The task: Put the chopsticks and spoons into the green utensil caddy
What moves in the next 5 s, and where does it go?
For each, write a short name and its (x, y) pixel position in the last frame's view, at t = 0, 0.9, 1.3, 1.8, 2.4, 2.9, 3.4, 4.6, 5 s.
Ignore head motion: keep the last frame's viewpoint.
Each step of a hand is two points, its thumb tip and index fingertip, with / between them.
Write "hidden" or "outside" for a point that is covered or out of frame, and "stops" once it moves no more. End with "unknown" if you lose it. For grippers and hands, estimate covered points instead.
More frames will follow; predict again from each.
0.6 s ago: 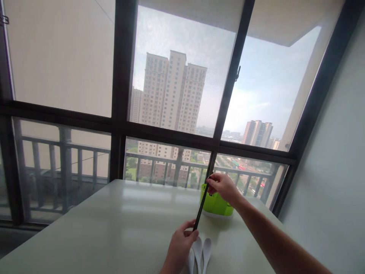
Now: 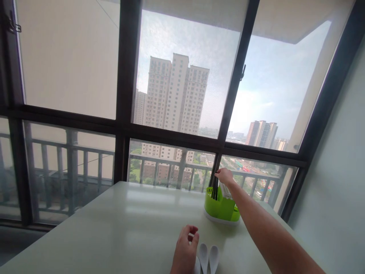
white spoon: (214, 260) (214, 260) (214, 260) (214, 260) (211, 265) (225, 185) hidden hidden hidden
white spoon: (204, 258) (204, 258) (204, 258) (204, 258) (204, 258) (204, 258) (204, 258) (204, 260) (227, 187)
left hand: (197, 232)/(197, 232) (200, 235)/(201, 235) (198, 233)/(199, 234) (200, 250)/(202, 241) (198, 250)/(202, 247) (200, 249)/(201, 246) (199, 243)/(201, 247) (196, 249)/(200, 246) (196, 232)/(195, 240)
right hand: (216, 173)/(216, 175) (217, 176)/(215, 172) (216, 172)/(212, 169) (216, 248)/(215, 247) (215, 255)/(212, 248) (234, 176)/(231, 177) (214, 189)/(211, 188) (207, 254)/(204, 250) (238, 179)/(237, 181)

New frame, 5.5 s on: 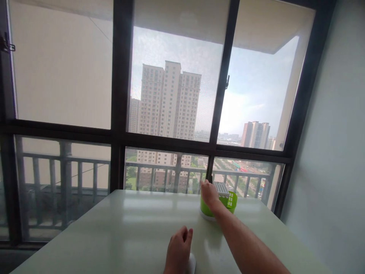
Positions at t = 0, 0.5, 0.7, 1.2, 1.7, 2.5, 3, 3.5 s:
white spoon: (202, 185) (205, 189) (206, 192) (208, 197) hidden hidden hidden hidden
white spoon: (192, 263) (192, 263) (192, 263) (187, 261) (196, 236) (199, 221) hidden hidden
left hand: (192, 229)/(188, 242) (194, 231)/(189, 243) (190, 227)/(186, 239) (173, 220)/(174, 228) unknown
right hand: (206, 187)/(202, 186) (207, 195)/(202, 193) (206, 203)/(204, 203) outside/(187, 253) (207, 215)/(203, 215) (206, 208)/(204, 211) (210, 179)/(208, 180) (201, 185)/(204, 189)

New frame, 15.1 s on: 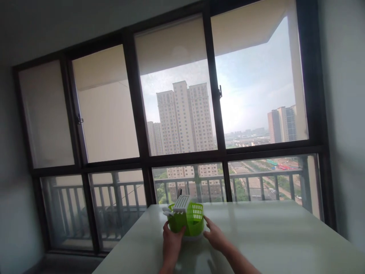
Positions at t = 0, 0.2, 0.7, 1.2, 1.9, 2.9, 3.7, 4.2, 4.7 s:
green utensil caddy: (186, 218) (181, 218) (180, 214) (198, 222) (228, 235) (225, 239) stops
white spoon: (167, 211) (167, 211) (167, 211) (167, 211) hidden (163, 248) (150, 261) (147, 249) (146, 244)
white spoon: (168, 213) (168, 213) (168, 213) (168, 213) hidden (159, 248) (148, 248) (141, 248) (141, 250)
white spoon: (166, 209) (166, 209) (166, 209) (166, 209) hidden (150, 248) (119, 269) hidden hidden
left hand: (182, 226)/(170, 221) (177, 224)/(163, 219) (179, 216)/(166, 211) (195, 229)/(185, 221) (218, 229)/(218, 222) (162, 219)/(158, 224) (154, 235)/(149, 230) (137, 263)/(139, 243) (174, 229)/(173, 225)
right hand: (205, 234)/(202, 216) (212, 250)/(206, 235) (233, 252)/(228, 244) (232, 240)/(230, 233) (243, 229)/(246, 218) (245, 231)/(248, 221) stops

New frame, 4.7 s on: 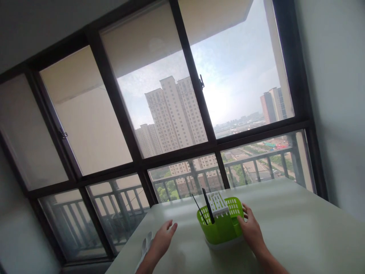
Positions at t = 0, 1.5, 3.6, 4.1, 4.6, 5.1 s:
green utensil caddy: (221, 223) (220, 224) (172, 201) (159, 206) stops
black chopsticks: (208, 206) (155, 242) (161, 233) stops
left hand: (174, 225)/(173, 221) (161, 233)/(162, 224) (157, 210)/(160, 202) unknown
right hand: (240, 215)/(242, 204) (239, 216)/(240, 205) (233, 228)/(232, 215) (231, 225)/(231, 215) (231, 235)/(227, 226) (242, 243)/(236, 229)

